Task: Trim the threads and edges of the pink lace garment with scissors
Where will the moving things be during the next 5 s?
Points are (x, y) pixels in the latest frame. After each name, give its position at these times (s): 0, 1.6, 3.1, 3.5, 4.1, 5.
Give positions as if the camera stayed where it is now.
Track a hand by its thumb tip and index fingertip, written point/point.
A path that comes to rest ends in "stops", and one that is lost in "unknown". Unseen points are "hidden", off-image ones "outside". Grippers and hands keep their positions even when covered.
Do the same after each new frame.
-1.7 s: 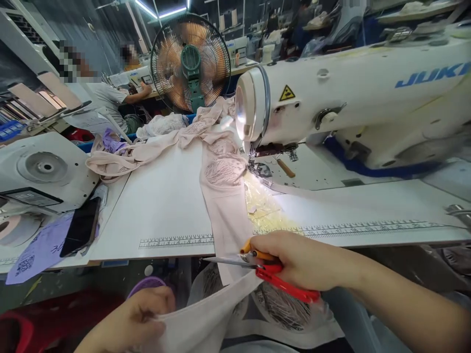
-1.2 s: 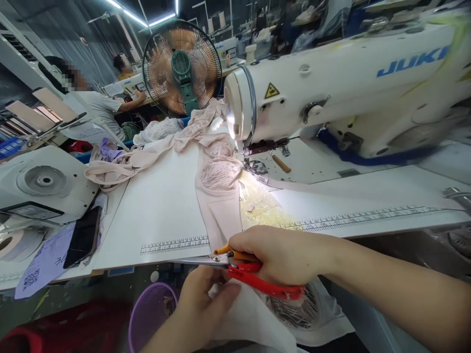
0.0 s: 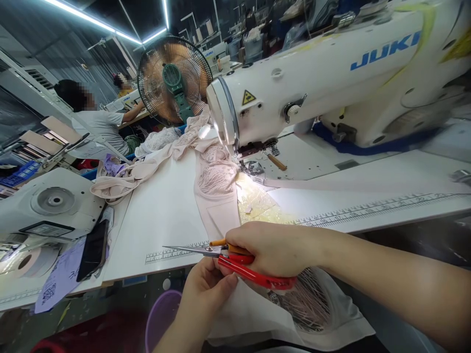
red and orange scissors: (225, 254) hidden hidden hidden (279, 309) (270, 301)
pink lace garment: (265, 316) (236, 322) (225, 312) (257, 329) (258, 337) (229, 328)
left hand: (238, 275)/(232, 274) (225, 274)/(217, 290) (214, 312)/(215, 309) (217, 323)/(216, 318) (246, 330)/(242, 328) (178, 314)/(188, 312)

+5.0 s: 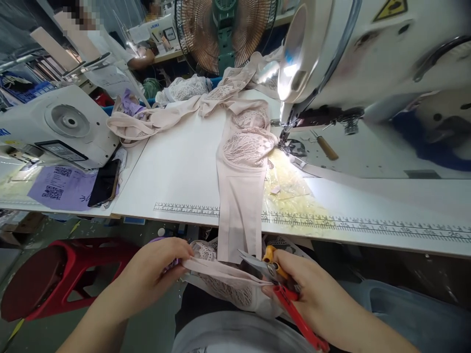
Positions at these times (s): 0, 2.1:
red and orange scissors: (276, 276) (376, 277)
pink lace garment: (230, 284) (295, 314)
left hand: (182, 259)/(192, 260) (281, 273)/(303, 248)
right hand: (268, 287)/(281, 287) (323, 281)/(320, 268)

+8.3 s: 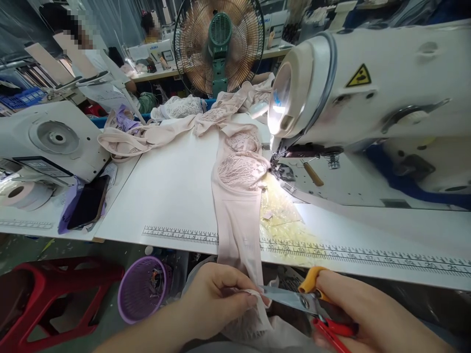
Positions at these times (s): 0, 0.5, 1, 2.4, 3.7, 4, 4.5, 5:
red and orange scissors: (311, 305) (317, 307) (315, 313) (324, 318) (321, 320) (322, 318) (325, 320) (323, 316)
pink lace garment: (254, 322) (259, 323) (266, 330) (278, 340) (276, 337) stops
left hand: (262, 303)/(270, 304) (263, 304)/(270, 303) (264, 308)/(270, 315) (287, 313)/(271, 323) (294, 320)/(277, 325) (293, 316)/(274, 323) (300, 319)/(275, 324) (299, 318)/(270, 324)
right hand: (310, 324)/(320, 325) (320, 327)/(334, 327) (321, 335)/(331, 330) outside/(352, 343) outside (318, 339)/(335, 340) outside outside

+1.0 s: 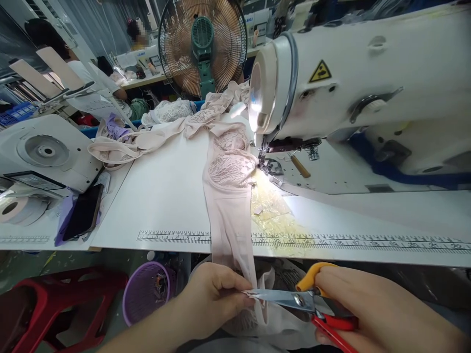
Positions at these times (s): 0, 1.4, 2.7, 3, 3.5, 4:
pink lace garment: (258, 322) (267, 330) (264, 327) stops
left hand: (255, 301)/(262, 308) (274, 304)/(262, 315) (278, 309)/(267, 316) (278, 305)/(264, 315) (283, 307)/(264, 315) (283, 306)/(260, 315)
right hand: (313, 323)/(322, 316) (333, 351)/(340, 328) (312, 343)/(336, 341) (308, 326)/(325, 326) (321, 344)/(348, 339) (314, 339)/(340, 339)

